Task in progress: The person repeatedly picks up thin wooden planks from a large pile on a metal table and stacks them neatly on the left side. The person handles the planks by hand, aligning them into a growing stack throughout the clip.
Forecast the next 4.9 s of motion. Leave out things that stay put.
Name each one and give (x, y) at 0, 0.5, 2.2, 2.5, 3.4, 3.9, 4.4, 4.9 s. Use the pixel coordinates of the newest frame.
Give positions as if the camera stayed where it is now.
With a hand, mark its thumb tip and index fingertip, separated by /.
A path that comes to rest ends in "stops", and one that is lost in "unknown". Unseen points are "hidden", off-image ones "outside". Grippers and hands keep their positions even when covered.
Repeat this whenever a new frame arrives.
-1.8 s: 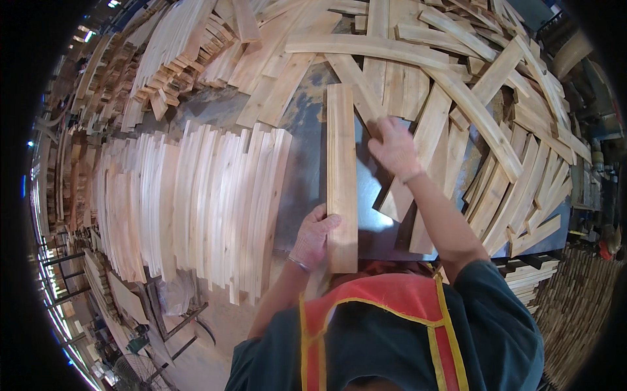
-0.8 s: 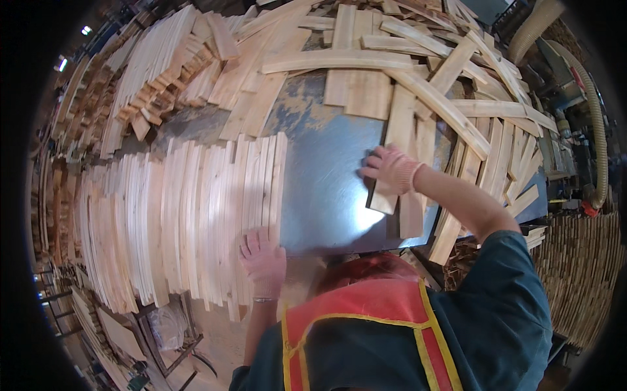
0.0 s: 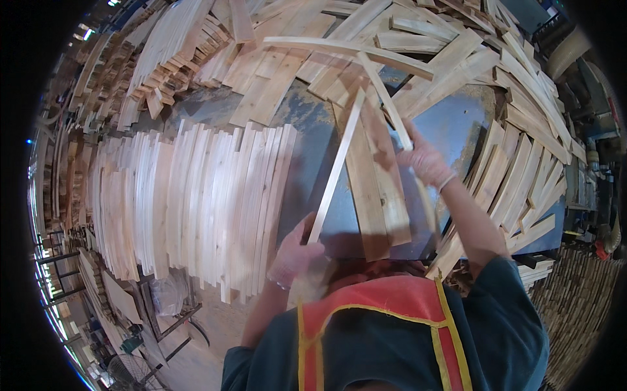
pale wooden plank: (335, 171) (284, 194) (282, 207) (282, 207) hidden hidden hidden hidden
pale wooden plank: (403, 137) (278, 210) (289, 209) (289, 209) hidden hidden hidden hidden
pale wooden plank: (363, 181) (363, 181) (332, 215) (295, 209) hidden hidden hidden hidden
pale wooden plank: (389, 174) (389, 174) (345, 213) (304, 207) hidden hidden hidden hidden
pale wooden plank: (351, 51) (351, 51) (345, 234) (303, 220) hidden hidden hidden hidden
pale wooden plank: (438, 70) (438, 70) (438, 70) (438, 70) (368, 178) (346, 199) (333, 203) hidden
pale wooden plank: hidden hidden hidden hidden (502, 158) (446, 205) (345, 203) (317, 205)
pale wooden plank: hidden hidden hidden (538, 163) (538, 163) (538, 163) (428, 166) (383, 180)
left hand: (322, 246)/(316, 213) (308, 256)/(284, 232) (334, 288)/(317, 257) (316, 253)/(298, 231) (349, 254)/(336, 225) (335, 263)/(330, 227) (331, 257)/(316, 228) (350, 246)/(334, 218)
right hand: (397, 154)/(400, 120) (291, 213)/(307, 196) (340, 257)/(347, 237) (311, 253)/(317, 237) (391, 181)/(397, 167) (412, 243)/(432, 227) (411, 171)/(412, 176) (382, 191)/(382, 178)

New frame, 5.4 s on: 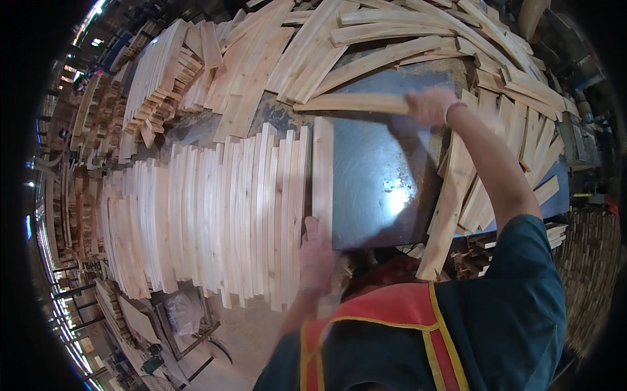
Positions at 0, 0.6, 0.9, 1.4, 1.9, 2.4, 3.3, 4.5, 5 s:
pale wooden plank: (321, 186) (306, 196) hidden hidden hidden hidden hidden hidden hidden
pale wooden plank: (367, 103) (319, 188) (320, 180) (314, 171) hidden hidden hidden hidden hidden
pale wooden plank: (451, 191) (455, 193) (412, 202) (336, 183) (334, 186) (326, 192) (322, 200) hidden hidden
pale wooden plank: hidden (515, 141) (515, 141) (453, 99) (417, 146) (336, 194) (332, 200) hidden hidden
pale wooden plank: hidden hidden (398, 156) (398, 156) (398, 156) (398, 154) (423, 173) (344, 176) (335, 186)
pale wooden plank: hidden hidden hidden hidden (482, 71) (482, 71) (433, 79) (355, 171) (348, 184)
pale wooden plank: hidden hidden hidden hidden hidden hidden hidden (468, 139) (441, 178)
pale wooden plank: hidden hidden hidden hidden hidden hidden hidden (546, 90) (506, 76)
left hand: (326, 240)/(310, 217) (320, 250)/(311, 229) (325, 248)/(311, 226) (335, 239)/(313, 216) (340, 235)/(320, 214) (343, 242)/(324, 219) (398, 244)/(384, 212) (367, 242)/(352, 215) (409, 243)/(400, 211)
right hand: (424, 112)/(415, 106) (417, 184)/(436, 164) (403, 203)/(424, 181) (422, 119)/(412, 86) (404, 129)/(399, 149) (388, 178)/(371, 156) (441, 91)/(422, 66) (462, 158)/(444, 144) (491, 89)/(487, 60)

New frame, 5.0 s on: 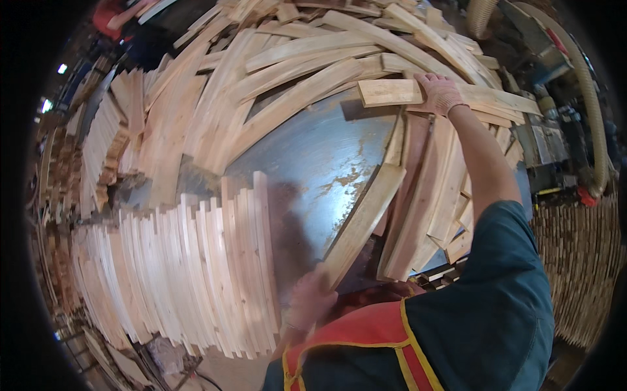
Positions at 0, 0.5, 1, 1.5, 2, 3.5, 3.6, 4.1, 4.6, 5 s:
pale wooden plank: (362, 225) (283, 235) (266, 261) hidden hidden hidden hidden hidden hidden hidden
pale wooden plank: (436, 95) (327, 228) (287, 266) (259, 235) (213, 274) hidden hidden hidden hidden hidden
pale wooden plank: hidden hidden hidden hidden hidden (428, 134) (418, 126) (365, 190) hidden hidden
bundle of wooden planks: hidden hidden hidden hidden hidden (249, 264) (249, 264) (249, 284) (265, 269) (276, 260)
left hand: (335, 294)/(321, 265) (299, 300)/(288, 287) (307, 306)/(301, 283) (260, 303)/(256, 290) (255, 269)/(226, 245) (255, 319)/(233, 302) (264, 322)/(242, 307) (244, 342)/(217, 341) (264, 345)/(269, 339) (234, 286)/(238, 287)
right hand: (422, 109)/(416, 75) (328, 155)/(321, 165) (340, 152)/(341, 153) (477, 217)/(485, 210) (475, 225)/(481, 212) (378, 128)/(369, 102) (394, 150)/(376, 124) (328, 159)/(334, 154) (301, 218)/(314, 202) (299, 209)/(310, 193)

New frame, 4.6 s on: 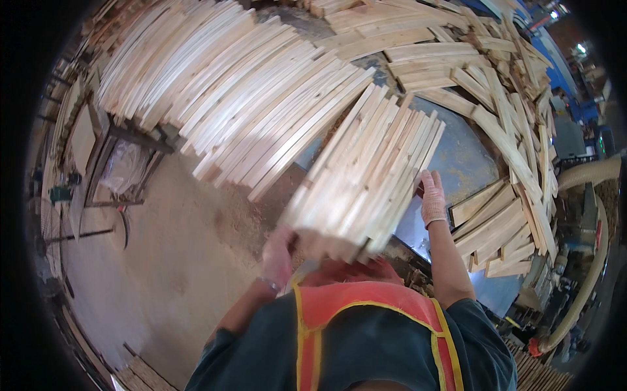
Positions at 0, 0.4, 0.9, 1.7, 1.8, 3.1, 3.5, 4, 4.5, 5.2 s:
bundle of wooden planks: (364, 176) (382, 179) (422, 157) (365, 165) (361, 168) (352, 163) stops
pale wooden plank: hidden hidden hidden hidden hidden (381, 189) (378, 194) (363, 191) (348, 151) hidden
left hand: (293, 234)/(300, 232) (342, 160)/(328, 166) (410, 148)/(379, 126) (302, 157)/(320, 135) (298, 156)/(313, 139) (328, 245)/(334, 246) (300, 244)/(325, 257) (333, 237)/(354, 225) (334, 208)/(336, 191) (223, 188)/(229, 193)
right hand: (427, 170)/(430, 172) (432, 164)/(432, 164) (462, 151)/(458, 149) (384, 220)/(394, 201) (390, 215)/(401, 195) (378, 210)/(384, 199) (376, 204)/(386, 189) (371, 207)/(390, 189) (327, 224)/(332, 205) (384, 214)/(385, 211)

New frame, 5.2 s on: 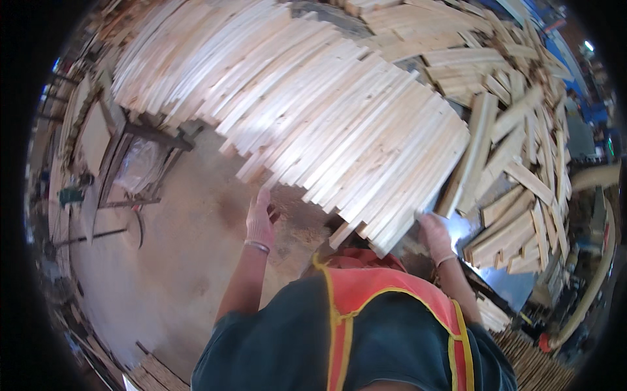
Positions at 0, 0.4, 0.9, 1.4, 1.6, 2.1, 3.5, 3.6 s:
bundle of wooden planks: (387, 161) (368, 150) (387, 160) (374, 175) (375, 166) (386, 69) hidden hidden
left hand: (263, 189)/(267, 194) (245, 173)/(257, 172) (290, 175)/(276, 162) (292, 191)/(296, 183) (295, 182)/(298, 161) (301, 102)/(296, 65) (360, 54)/(365, 33) (370, 60)/(374, 38)
right hand: (424, 214)/(424, 210) (421, 190)/(423, 188) (444, 201)/(445, 202) (413, 234)/(413, 227) (413, 235)/(411, 224) (444, 145)/(443, 137) (454, 138)/(474, 137) (448, 145)/(472, 142)

